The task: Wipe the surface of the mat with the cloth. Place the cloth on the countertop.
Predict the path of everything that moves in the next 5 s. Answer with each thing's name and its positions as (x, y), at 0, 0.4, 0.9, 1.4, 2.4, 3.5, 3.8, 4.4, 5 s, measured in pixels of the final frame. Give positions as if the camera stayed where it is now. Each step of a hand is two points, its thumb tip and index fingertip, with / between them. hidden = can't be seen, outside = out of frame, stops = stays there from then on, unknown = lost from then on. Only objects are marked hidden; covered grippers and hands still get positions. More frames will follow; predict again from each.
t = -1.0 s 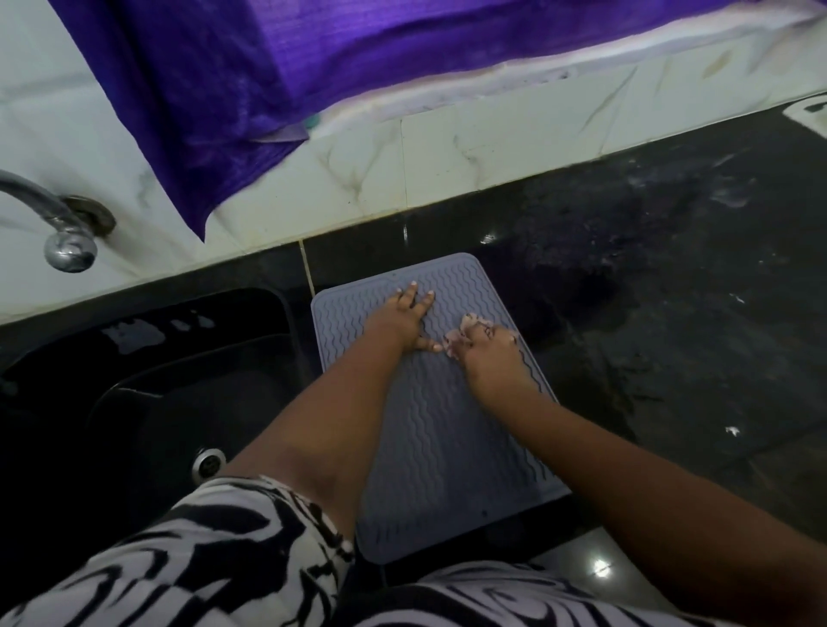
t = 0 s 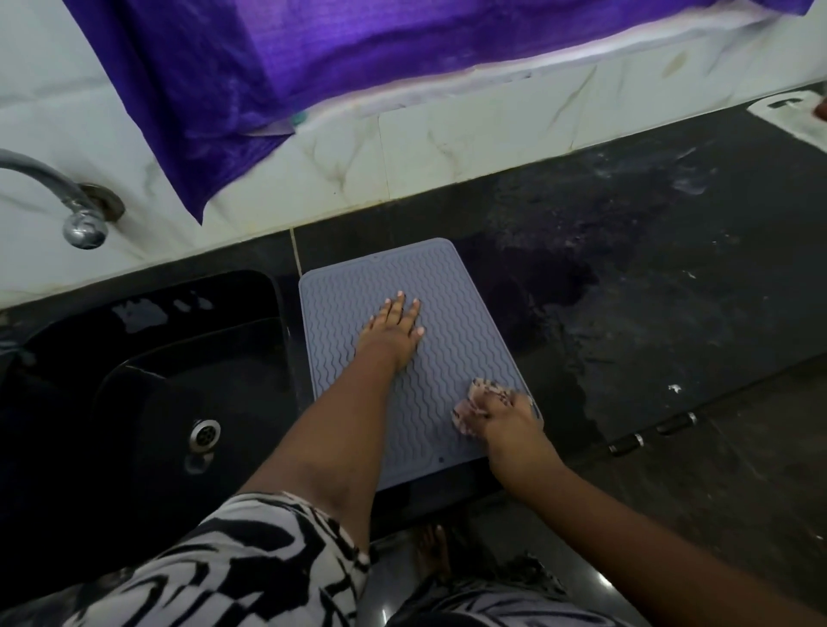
pink checked cloth: (483, 403) (493, 401) (549, 416) (442, 215) (431, 234) (513, 371) (513, 401) (540, 433) (568, 332)
left hand: (419, 327)/(412, 299) (445, 335)/(433, 305) (448, 335)/(431, 305) (441, 303)/(411, 242) (431, 273)/(412, 247) (444, 308)/(438, 285) (451, 308)/(439, 286) (469, 345)/(451, 313) (552, 349)/(544, 299)
right hand: (480, 435)/(456, 411) (481, 419)/(460, 399) (516, 400)/(504, 399) (440, 234)/(440, 224) (434, 257)/(430, 251) (493, 416)/(486, 372) (508, 408)/(491, 389) (521, 462)/(501, 421) (559, 313)/(568, 297)

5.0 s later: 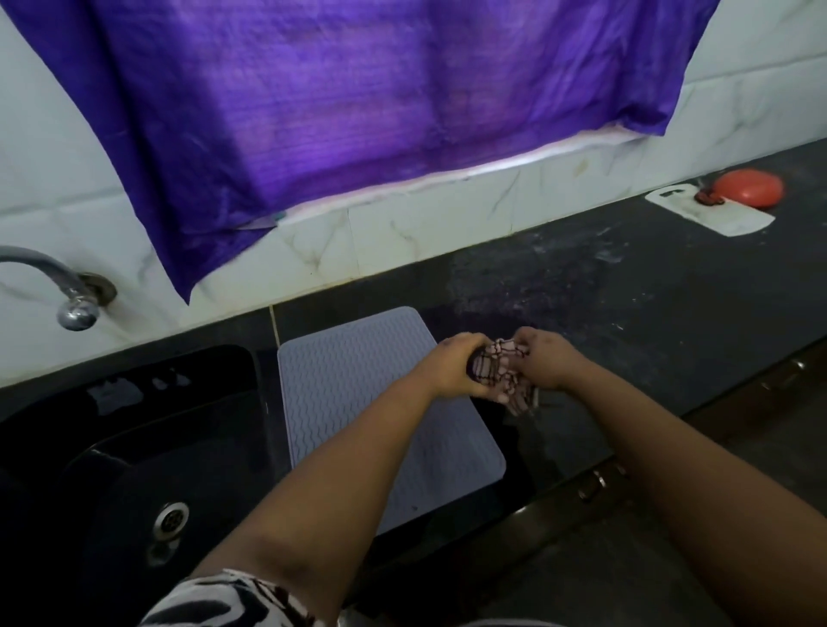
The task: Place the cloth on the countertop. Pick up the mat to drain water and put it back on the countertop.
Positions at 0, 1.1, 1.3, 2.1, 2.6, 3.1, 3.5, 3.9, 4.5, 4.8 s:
grey ribbed silicone mat: (381, 411) (381, 411) (381, 411) (378, 407) (371, 382) (340, 238) (361, 276) (387, 374) (397, 390) (398, 392)
pink checked cloth: (507, 370) (521, 274) (519, 322) (517, 337) stops
left hand: (502, 391)/(493, 349) (503, 310)/(507, 279) (502, 363)/(500, 330) (389, 540)/(367, 464) (338, 476)/(334, 461) (248, 174)/(255, 167) (304, 296)/(305, 291) (370, 472)/(361, 474) (350, 515)/(354, 470) (354, 519)/(358, 473)
right hand: (505, 359)/(512, 347) (527, 299)/(517, 286) (525, 360)/(515, 341) (433, 514)/(412, 456) (443, 444)/(430, 427) (394, 146)/(377, 140) (422, 254)/(411, 256) (466, 426)/(459, 404) (490, 457)/(464, 419) (493, 459)/(465, 420)

